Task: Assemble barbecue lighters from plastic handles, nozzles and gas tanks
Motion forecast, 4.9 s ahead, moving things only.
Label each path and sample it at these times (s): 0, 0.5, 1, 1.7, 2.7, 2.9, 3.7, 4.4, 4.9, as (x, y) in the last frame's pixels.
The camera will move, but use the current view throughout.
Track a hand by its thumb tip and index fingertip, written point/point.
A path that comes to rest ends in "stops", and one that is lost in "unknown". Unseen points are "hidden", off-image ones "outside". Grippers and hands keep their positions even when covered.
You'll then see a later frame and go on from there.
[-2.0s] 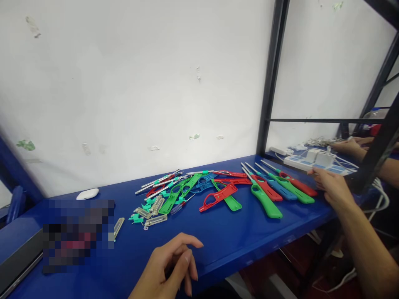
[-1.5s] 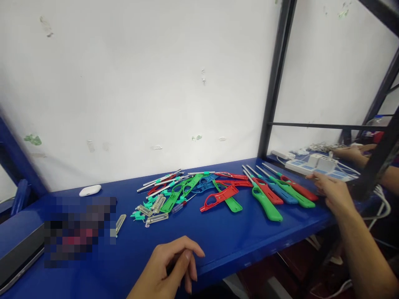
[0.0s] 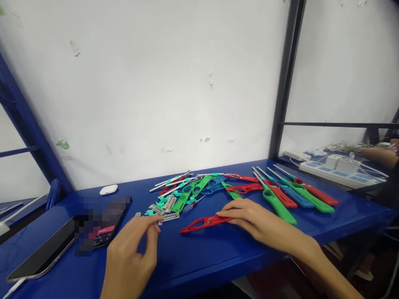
red plastic handle half: (209, 223) (203, 230) (203, 229) (203, 229) (206, 226) (205, 226) (203, 227) (207, 224) (207, 222)
clear gas tank: (169, 217) (169, 217) (172, 224) (172, 219) hidden hidden hidden (175, 230) (177, 228)
left hand: (159, 229)/(169, 227) (159, 227)/(163, 215) (162, 226)/(168, 222) (164, 225)/(169, 218) (171, 234)/(181, 226) (167, 232)/(178, 223) (158, 228)/(173, 223) (169, 230)/(169, 232) (167, 231)/(172, 228)
right hand: (233, 220)/(218, 216) (231, 218)/(215, 221) (227, 221)/(216, 225) (217, 236)/(213, 228) (218, 233)/(213, 229) (218, 234)/(213, 229) (217, 234)/(213, 228) (216, 239)/(214, 229) (218, 227)/(214, 229)

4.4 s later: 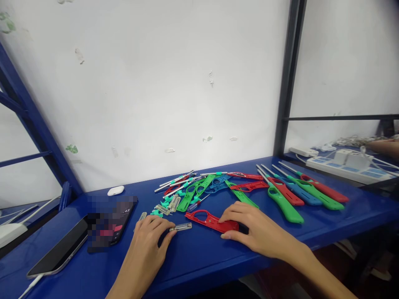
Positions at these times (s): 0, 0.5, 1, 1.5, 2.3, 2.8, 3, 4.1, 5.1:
metal nozzle with green collar and wires: hidden hidden hidden hidden hidden hidden (180, 179) (180, 173) (164, 230)
left hand: (175, 227)/(176, 229) (173, 228)/(178, 225) (176, 228)/(177, 230) (176, 229)/(176, 234) (177, 233)/(177, 238) (175, 232)/(178, 237) (175, 232)/(178, 237) (167, 228)/(175, 221) (168, 233)/(173, 215)
right hand: (222, 236)/(219, 226) (223, 224)/(220, 226) (223, 223)/(219, 226) (223, 223)/(220, 226) (197, 183)/(191, 179) unknown

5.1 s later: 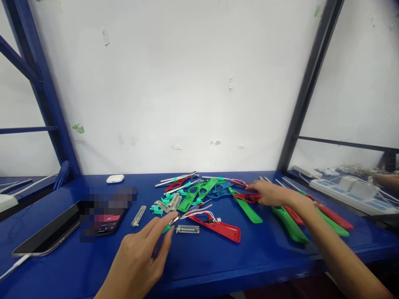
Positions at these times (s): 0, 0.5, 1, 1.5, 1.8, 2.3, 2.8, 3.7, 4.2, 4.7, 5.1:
metal nozzle with green collar and wires: (167, 228) (158, 226) (170, 232) (171, 237) (174, 238) (178, 240) (180, 240) (179, 239) (176, 237) stops
red plastic handle half: (252, 198) (242, 201) (211, 257) (215, 243) (215, 245) (216, 245) (216, 243) stops
left hand: (170, 231)/(178, 213) (163, 228)/(169, 210) (173, 234)/(180, 219) (176, 236)/(187, 226) (176, 239)/(187, 228) (179, 240)/(190, 237) (177, 239)/(190, 235) (177, 240)/(188, 239) (176, 239)/(189, 228) stops
right hand: (256, 200)/(244, 194) (242, 208)/(234, 194) (213, 274)/(203, 250) (217, 250)/(223, 243) (217, 252)/(213, 231) (217, 252)/(211, 236) stops

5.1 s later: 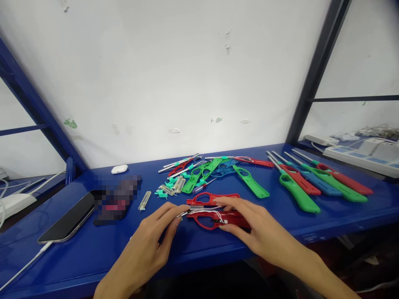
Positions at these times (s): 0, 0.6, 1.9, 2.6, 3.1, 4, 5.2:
metal nozzle with green collar and wires: (177, 217) (176, 218) (198, 231) (196, 226) (196, 224) (180, 217) (178, 226)
red plastic handle half: (218, 219) (218, 219) (220, 215) (220, 215) (220, 215) (212, 222) (209, 228)
left hand: (179, 219)/(193, 208) (176, 218)/(188, 205) (194, 236)/(214, 229) (189, 232)/(210, 221) (197, 229)/(206, 218) (176, 219)/(196, 213) (178, 228)/(194, 220)
right hand: (224, 226)/(213, 202) (224, 226)/(214, 200) (230, 228)/(216, 222) (229, 232)/(209, 215) (218, 226)/(209, 211) (206, 212)/(193, 216) (195, 238)/(190, 226)

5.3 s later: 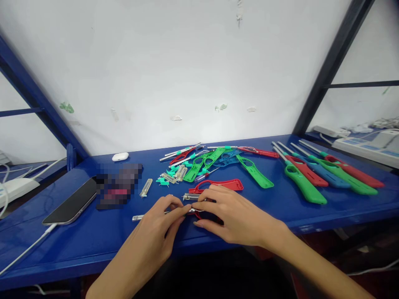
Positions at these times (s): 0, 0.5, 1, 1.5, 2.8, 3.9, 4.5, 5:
red plastic handle half: (212, 215) (213, 216) hidden hidden (223, 212) stops
left hand: (180, 214)/(196, 206) (176, 213)/(197, 206) (179, 209)/(191, 212) (177, 211)/(193, 209) (182, 214)/(193, 211) (165, 218)/(201, 208) (164, 221)/(201, 209) (192, 216)/(200, 197)
right hand: (197, 225)/(191, 213) (198, 224)/(193, 212) (198, 222)/(197, 219) (199, 223)/(197, 219) (228, 209)/(228, 211) (231, 211)/(231, 214) (231, 214)/(231, 218) (232, 214)/(232, 219)

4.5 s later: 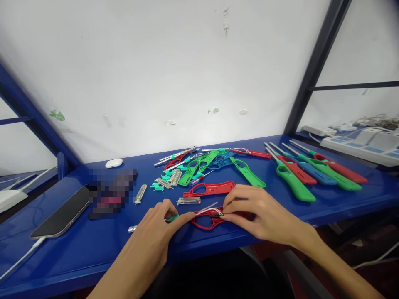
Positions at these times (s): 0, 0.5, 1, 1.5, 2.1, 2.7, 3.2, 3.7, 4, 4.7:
left hand: (159, 227)/(196, 213) (186, 221)/(194, 202) (195, 219)/(209, 210) (200, 223)/(209, 208) (199, 225)/(210, 208) (199, 224)/(211, 209) (207, 229)/(211, 211) (204, 229)/(210, 213) (201, 229)/(211, 215) (157, 189)/(163, 185)

